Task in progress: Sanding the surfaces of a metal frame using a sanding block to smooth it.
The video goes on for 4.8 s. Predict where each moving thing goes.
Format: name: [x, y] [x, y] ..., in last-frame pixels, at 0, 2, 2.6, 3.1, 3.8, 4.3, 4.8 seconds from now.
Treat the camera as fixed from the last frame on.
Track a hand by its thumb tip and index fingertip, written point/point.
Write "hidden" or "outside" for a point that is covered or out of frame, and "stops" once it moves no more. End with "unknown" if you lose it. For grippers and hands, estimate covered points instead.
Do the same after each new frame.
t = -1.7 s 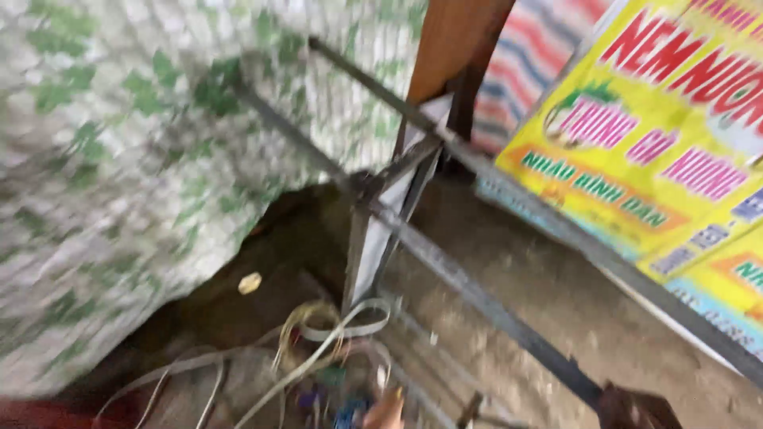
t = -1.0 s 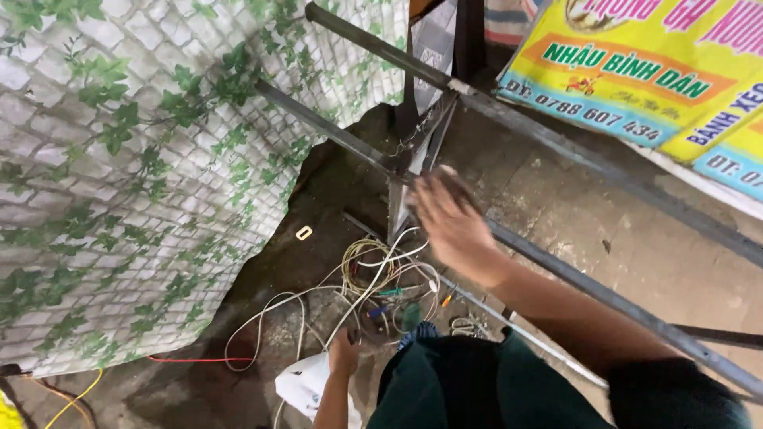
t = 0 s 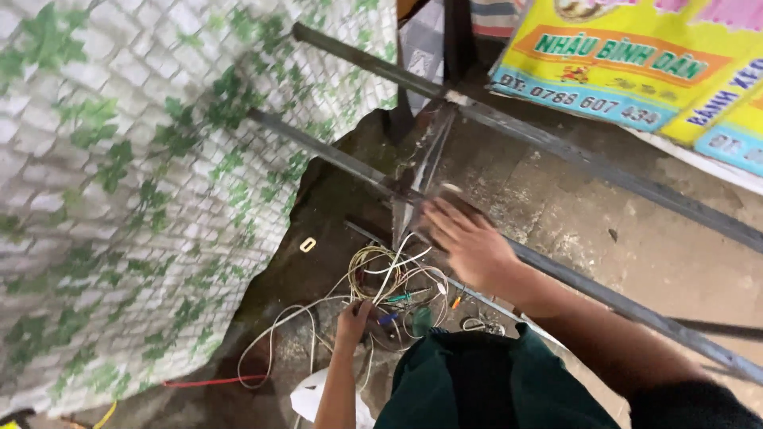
flat brown sandpaper sheet: [451, 205] [371, 179] [318, 139] [395, 187] [409, 183] [431, 128] [419, 168]
left hand: [373, 302]/[367, 305] [366, 198]/[374, 182] [318, 169]/[324, 151] [391, 217]/[403, 200] [407, 203]/[413, 196] [427, 152]/[432, 138] [402, 190]/[421, 183]

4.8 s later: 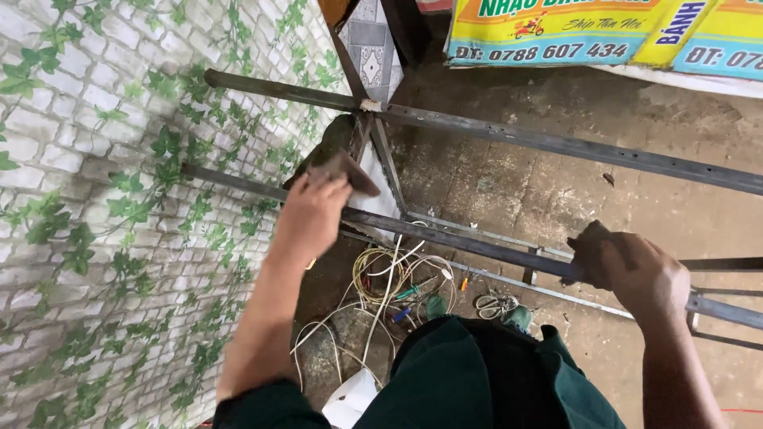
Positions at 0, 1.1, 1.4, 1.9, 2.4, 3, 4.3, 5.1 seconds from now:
flat brown sandpaper sheet: [346, 175] [461, 235] stops
dark crumpled sandpaper piece: [595, 253] [481, 262] stops
left hand: [333, 200]/[352, 188] [461, 263]/[461, 245] [361, 198]/[346, 171] [349, 170]/[334, 175] [337, 162]/[330, 185] [313, 161]/[310, 179] [336, 186]/[322, 202] [332, 165]/[329, 178]
right hand: [610, 249]/[611, 250] [474, 274]/[483, 241] [482, 266]/[492, 237] [480, 263]/[487, 233] stops

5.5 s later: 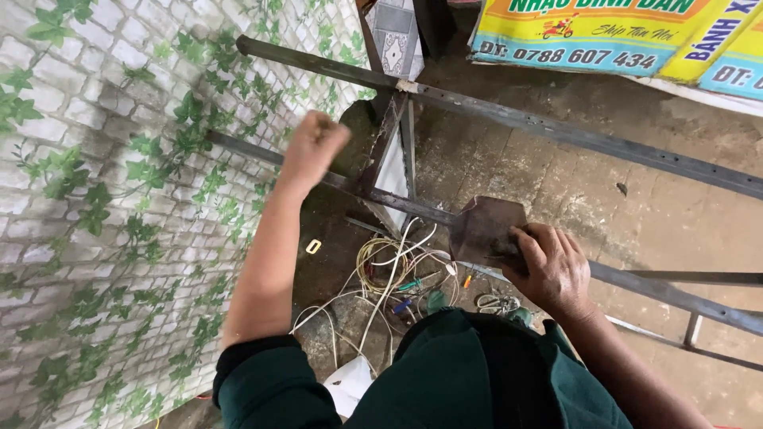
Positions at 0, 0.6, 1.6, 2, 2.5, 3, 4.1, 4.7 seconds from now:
left hand: [349, 130]/[337, 129] [368, 159]/[352, 174] [404, 113]/[384, 112] [389, 104]/[382, 105] [385, 82]/[386, 92] [402, 88]/[381, 88] [400, 89]/[381, 91] [406, 95]/[405, 85]

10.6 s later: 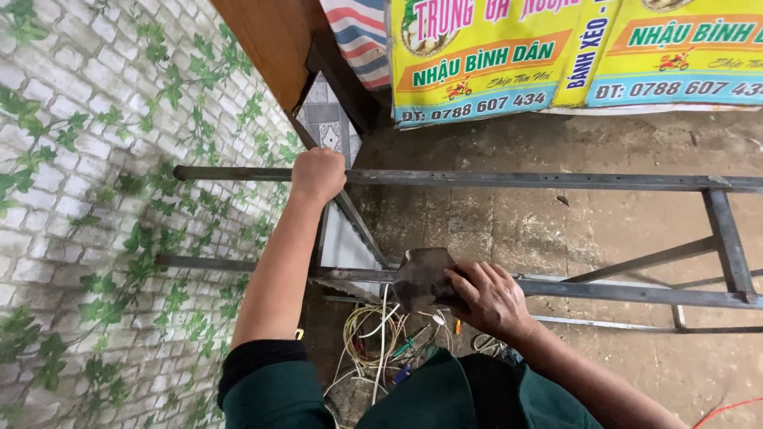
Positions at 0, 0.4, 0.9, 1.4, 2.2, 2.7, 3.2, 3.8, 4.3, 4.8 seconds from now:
flat brown sandpaper sheet: [424, 278] [424, 279] [427, 278] [426, 280] [425, 279] [433, 278] [497, 283] [578, 276] [587, 293] [400, 290]
dark crumpled sandpaper piece: [446, 292] [446, 292] [448, 292] [449, 293] [448, 292] [459, 290] [530, 293] [631, 282] [635, 307] [694, 280]
left hand: [339, 173]/[332, 177] [338, 168]/[332, 174] [328, 164]/[330, 168] [332, 172]/[336, 172] [337, 283]/[332, 283] [383, 398]/[362, 373] outside [480, 393]/[478, 379] [595, 338]/[605, 300] [417, 311]/[409, 292]
right hand: [455, 312]/[447, 276] [452, 308]/[447, 275] [452, 309]/[450, 275] [451, 305]/[449, 275] [447, 300]/[446, 274] [459, 300]/[461, 270] [530, 298]/[518, 269] [629, 287]/[620, 266] [632, 320]/[632, 289] [687, 267]/[696, 262]

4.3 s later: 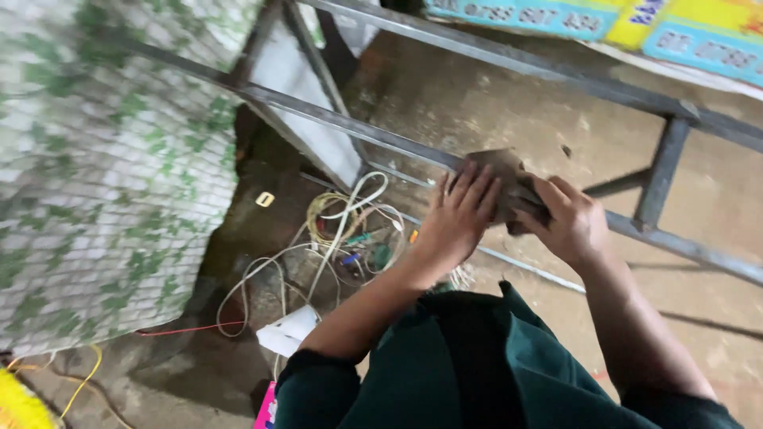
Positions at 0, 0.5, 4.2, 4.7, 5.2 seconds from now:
flat brown sandpaper sheet: [491, 179] [310, 120] [188, 53] [205, 54] [211, 62]
dark crumpled sandpaper piece: [528, 204] [601, 201] [609, 200] outside outside
left hand: [482, 224]/[500, 186] [323, 147]/[319, 124] [199, 79]/[197, 62] [252, 101]/[215, 62] [230, 105]/[220, 77]
right hand: [521, 216]/[532, 185] [600, 185]/[613, 184] [623, 178]/[597, 187] [394, 17]/outside [376, 33]/[375, 18]

